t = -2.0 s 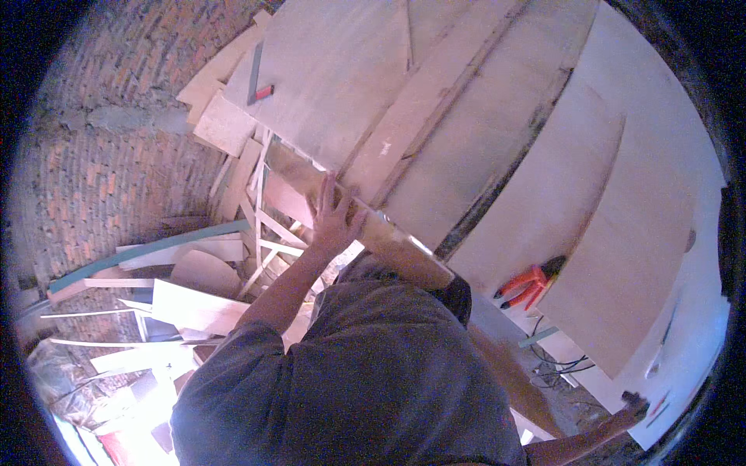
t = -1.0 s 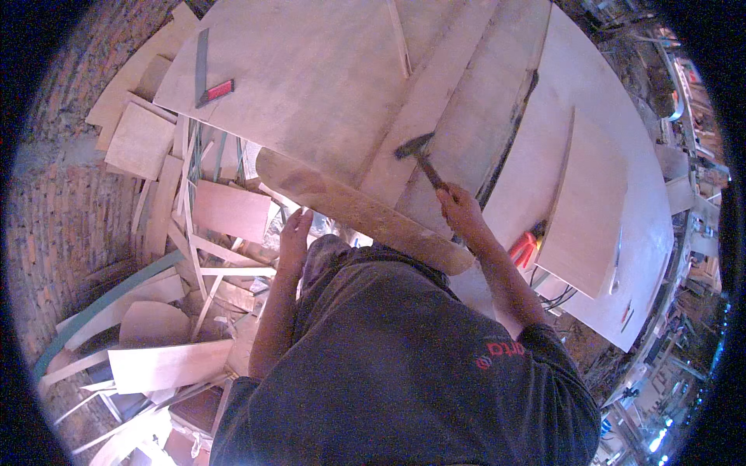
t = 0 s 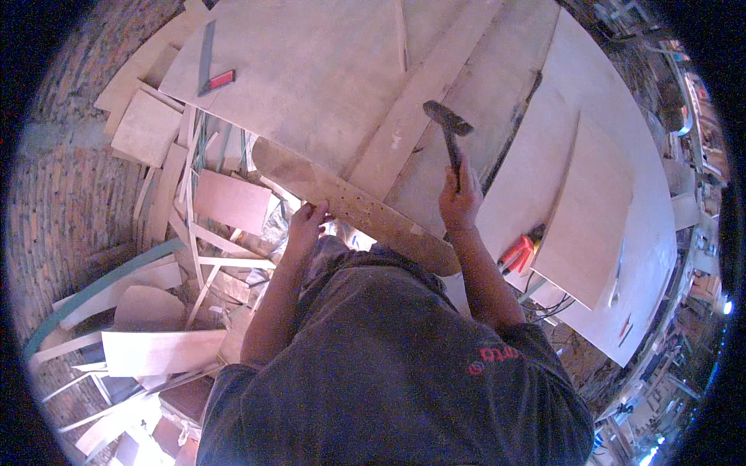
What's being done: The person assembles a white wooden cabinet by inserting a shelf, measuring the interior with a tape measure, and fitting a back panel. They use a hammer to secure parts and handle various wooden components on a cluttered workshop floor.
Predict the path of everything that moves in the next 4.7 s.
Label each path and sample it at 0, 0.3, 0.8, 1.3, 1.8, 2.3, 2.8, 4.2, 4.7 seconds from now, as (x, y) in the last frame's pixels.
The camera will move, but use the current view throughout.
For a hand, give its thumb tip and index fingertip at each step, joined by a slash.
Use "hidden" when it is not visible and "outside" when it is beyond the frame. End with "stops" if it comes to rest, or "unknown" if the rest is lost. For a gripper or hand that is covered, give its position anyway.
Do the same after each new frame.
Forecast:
hammer: (451, 142) (449, 131) (426, 132) (481, 125) (447, 58) (393, 51) (395, 45) (540, 172) (539, 199)
long wooden T-square guide: (410, 116) (408, 116) (409, 105) (344, 76) (271, 137) (270, 167) (263, 172) (304, 53) (479, 98)
left hand: (324, 202)/(328, 205) (324, 202)/(328, 207) (337, 208)/(343, 211) (244, 181)/(257, 171) (180, 316)/(184, 302) (192, 344)/(194, 333) (191, 345)/(191, 334) (184, 248)/(163, 235) (353, 191)/(376, 173)
right hand: (446, 167)/(454, 149) (451, 161)/(458, 147) (438, 162)/(444, 147) (476, 157)/(481, 149) (451, 91)/(458, 69) (417, 85)/(412, 57) (412, 87)/(414, 55) (524, 185)/(533, 175) (543, 275)/(512, 237)

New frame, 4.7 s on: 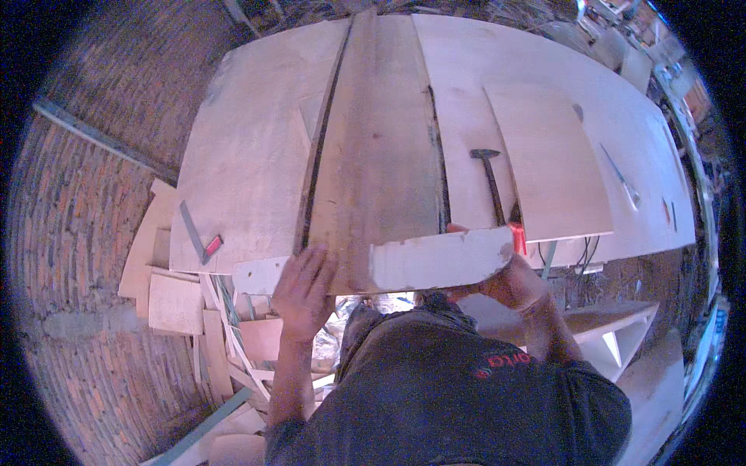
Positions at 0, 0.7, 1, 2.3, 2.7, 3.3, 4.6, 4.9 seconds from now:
long wooden T-square guide: (345, 169) (362, 191) (376, 153) (437, 98) (437, 98) (437, 98) (437, 98) (342, 238)
large pale plywood sheet: (542, 128) (542, 128) (542, 128) (570, 141) (580, 139) (572, 133) (559, 154) (559, 154)
left hand: (328, 277)/(331, 257) (355, 300)/(360, 277) (382, 286)/(378, 250) (431, 196)/(419, 196) (445, 185)/(429, 182) (462, 188)/(451, 183) (287, 287)/(284, 298) (265, 319)/(273, 326)
right hand: (496, 242)/(460, 234) (426, 299)/(435, 294) (454, 285)/(453, 286) (511, 267)/(504, 271) (508, 273)/(499, 275) (520, 272)/(513, 275) (528, 279)/(528, 286) (413, 313)/(417, 310)

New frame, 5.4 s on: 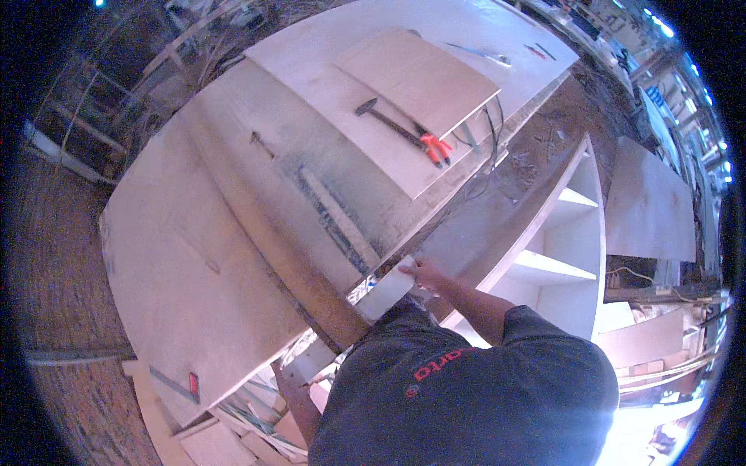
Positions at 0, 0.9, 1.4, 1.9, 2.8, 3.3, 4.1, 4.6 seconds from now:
long wooden T-square guide: (268, 233) (244, 207) (244, 207) (244, 207) hidden hidden hidden hidden
left hand: (270, 366)/(285, 357) (299, 396)/(302, 411) (215, 371)/(205, 375) (297, 315)/(291, 305) (420, 376)/(409, 365) (483, 362)/(477, 354) (532, 429)/(527, 424) (564, 429)/(561, 425)
right hand: (399, 265)/(401, 268) (394, 233)/(404, 239) (414, 248)/(418, 258) (423, 420)/(426, 422) outside (423, 465)/outside outside outside

